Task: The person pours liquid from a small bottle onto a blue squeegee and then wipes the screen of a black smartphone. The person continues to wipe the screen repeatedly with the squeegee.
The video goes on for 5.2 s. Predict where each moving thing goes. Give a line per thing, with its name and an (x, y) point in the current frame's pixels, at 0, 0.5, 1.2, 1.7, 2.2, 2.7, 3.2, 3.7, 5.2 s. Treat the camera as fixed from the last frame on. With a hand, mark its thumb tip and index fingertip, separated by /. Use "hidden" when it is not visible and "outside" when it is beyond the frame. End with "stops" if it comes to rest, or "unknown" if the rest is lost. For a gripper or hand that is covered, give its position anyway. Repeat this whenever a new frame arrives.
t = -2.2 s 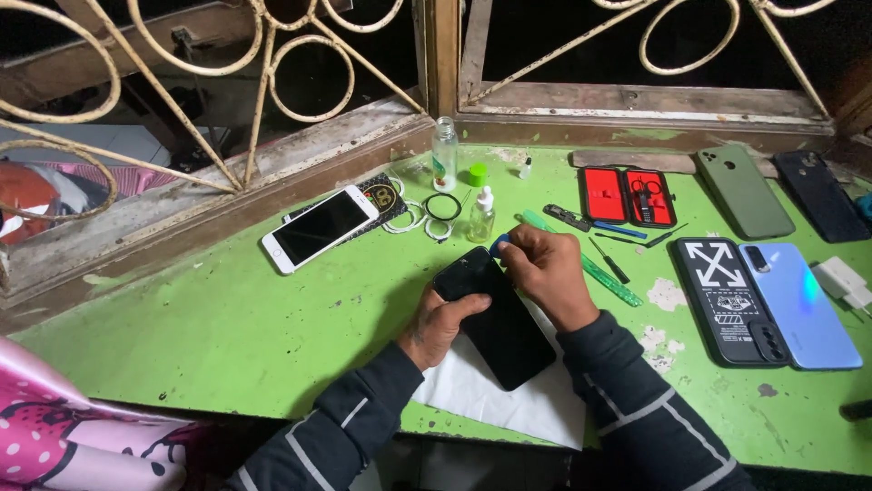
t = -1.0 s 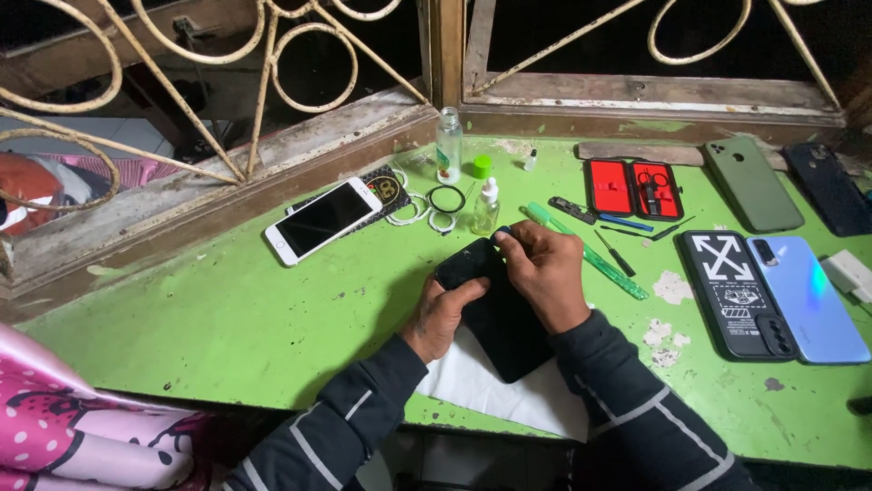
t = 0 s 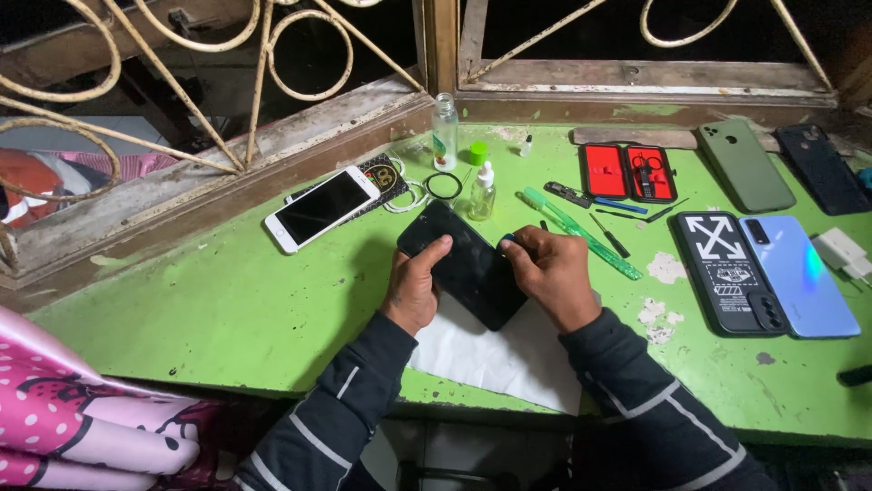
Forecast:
black smartphone: (463, 266) (471, 268) (456, 259) (453, 258) (452, 256) (464, 246) (519, 324) (488, 327) (489, 326)
small blue squeegee pick: (505, 243) (513, 246) (516, 251) (523, 256) (528, 253) (523, 257) (539, 261) (510, 265) (516, 245)
left hand: (442, 246)/(440, 232) (457, 246)/(454, 230) (437, 243)/(430, 228) (437, 241)/(428, 227) (436, 239)/(427, 225) (440, 228)/(444, 225) (479, 272)/(518, 271) (503, 283)/(520, 284) (505, 280)/(520, 262)
right hand: (506, 240)/(509, 252) (513, 244)/(516, 255) (518, 247)/(521, 259) (522, 257)/(522, 266) (531, 252)/(529, 269) (521, 251)/(528, 272) (528, 255)/(542, 272) (507, 260)/(515, 279) (522, 239)/(521, 254)

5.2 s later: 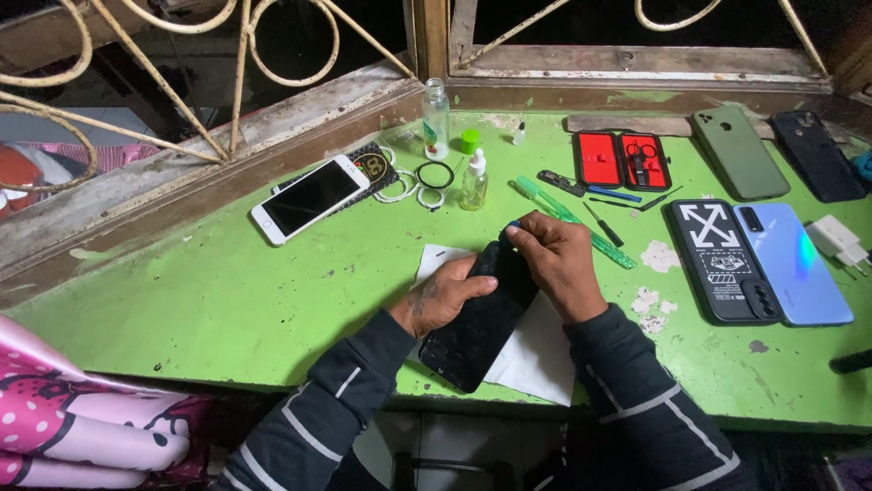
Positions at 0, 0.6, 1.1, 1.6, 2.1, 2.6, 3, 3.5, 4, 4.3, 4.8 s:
black smartphone: (481, 315) (480, 315) (479, 311) (481, 305) (481, 305) (480, 306) (480, 303) (480, 304) (479, 299) (478, 298) (459, 254)
small blue squeegee pick: (508, 232) (507, 231) (517, 235) (530, 235) (531, 235) (530, 234) (535, 231) (536, 233) (539, 232) (536, 233) (513, 255)
left hand: (497, 268)/(513, 250) (498, 274)/(513, 252) (494, 271)/(507, 256) (491, 266)/(501, 247) (489, 264)/(502, 247) (492, 263)/(499, 243) (487, 261)/(498, 246) (487, 259)/(497, 249) (484, 255)/(495, 248) (485, 254)/(494, 246) (430, 225)/(429, 217)
right hand: (514, 227)/(514, 241) (513, 227)/(514, 242) (520, 231)/(524, 246) (532, 231)/(536, 254) (532, 229)/(535, 251) (534, 229)/(537, 250) (535, 227)/(535, 249) (538, 228)/(537, 249) (544, 228)/(543, 247) (538, 230)/(538, 250) (510, 253)/(521, 277)

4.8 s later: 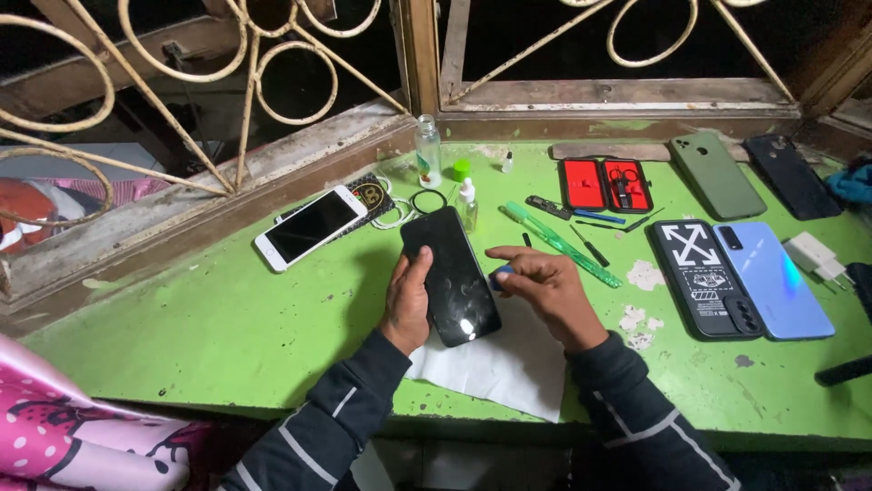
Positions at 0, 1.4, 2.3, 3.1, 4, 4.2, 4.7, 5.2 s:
black smartphone: (451, 277) (500, 318) stops
small blue squeegee pick: (500, 277) (514, 305) (474, 262) (482, 267) (491, 268) (500, 273) (515, 277) (525, 282)
left hand: (423, 250)/(422, 243) (475, 290)/(470, 289) (484, 290)/(480, 290) (482, 292)/(478, 292) (478, 291)/(473, 292) (484, 285)/(480, 286) stops
right hand: (498, 275)/(509, 298) (505, 308)/(522, 322) (479, 256)/(475, 263) (486, 264)/(483, 268) (492, 264)/(490, 270) (502, 269)/(499, 274) (518, 272)/(512, 278) (527, 279)/(524, 288)

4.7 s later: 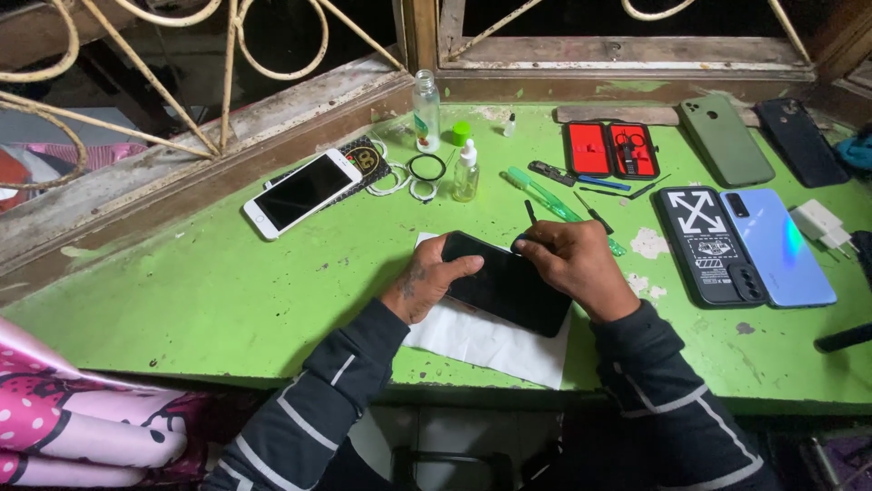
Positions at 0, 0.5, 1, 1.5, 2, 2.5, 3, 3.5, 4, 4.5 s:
black smartphone: (505, 284) (507, 284) (508, 285) (509, 285) (504, 279) (500, 248) (468, 244) stops
small blue squeegee pick: (519, 244) (529, 249) (557, 262) (564, 262) (567, 254) (553, 260) (525, 263) (553, 245) (545, 251) (546, 251)
left hand: (484, 252)/(478, 251) (484, 253)/(479, 249) (483, 253)/(479, 251) (479, 258)/(475, 258) (481, 253)/(473, 253) (434, 229)/(470, 232) (483, 278)/(492, 269) (480, 267)/(487, 255) (467, 271)/(471, 257) (473, 273)/(476, 257)
right hand: (521, 239)/(516, 245) (531, 246)/(528, 255) (562, 261)/(558, 267) (567, 263)/(563, 272) (566, 254)/(563, 267) (548, 258)/(551, 273) (522, 268)/(523, 275) (556, 242)/(544, 250) (549, 250)/(542, 259) (549, 249)/(547, 265)

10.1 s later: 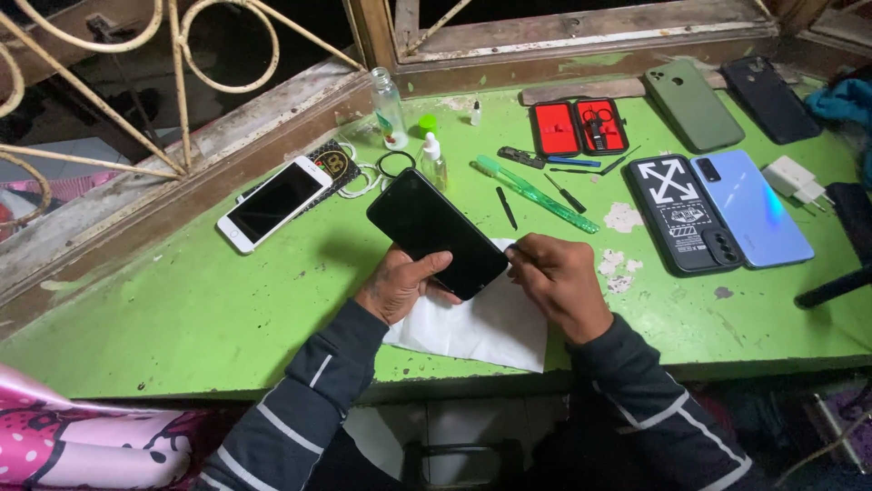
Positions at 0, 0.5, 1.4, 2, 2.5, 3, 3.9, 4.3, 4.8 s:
small blue squeegee pick: (511, 251) (514, 246) (508, 237) (509, 238) (508, 229) (501, 234) (497, 240) (496, 231) (486, 226)
right hand: (507, 251)/(512, 271) (513, 241)/(514, 260) (510, 234)/(504, 244) (514, 240)/(509, 245) (508, 226)/(502, 239) (505, 235)/(498, 240) (500, 235)/(504, 255) (499, 230)/(507, 248) (487, 222)/(497, 248)

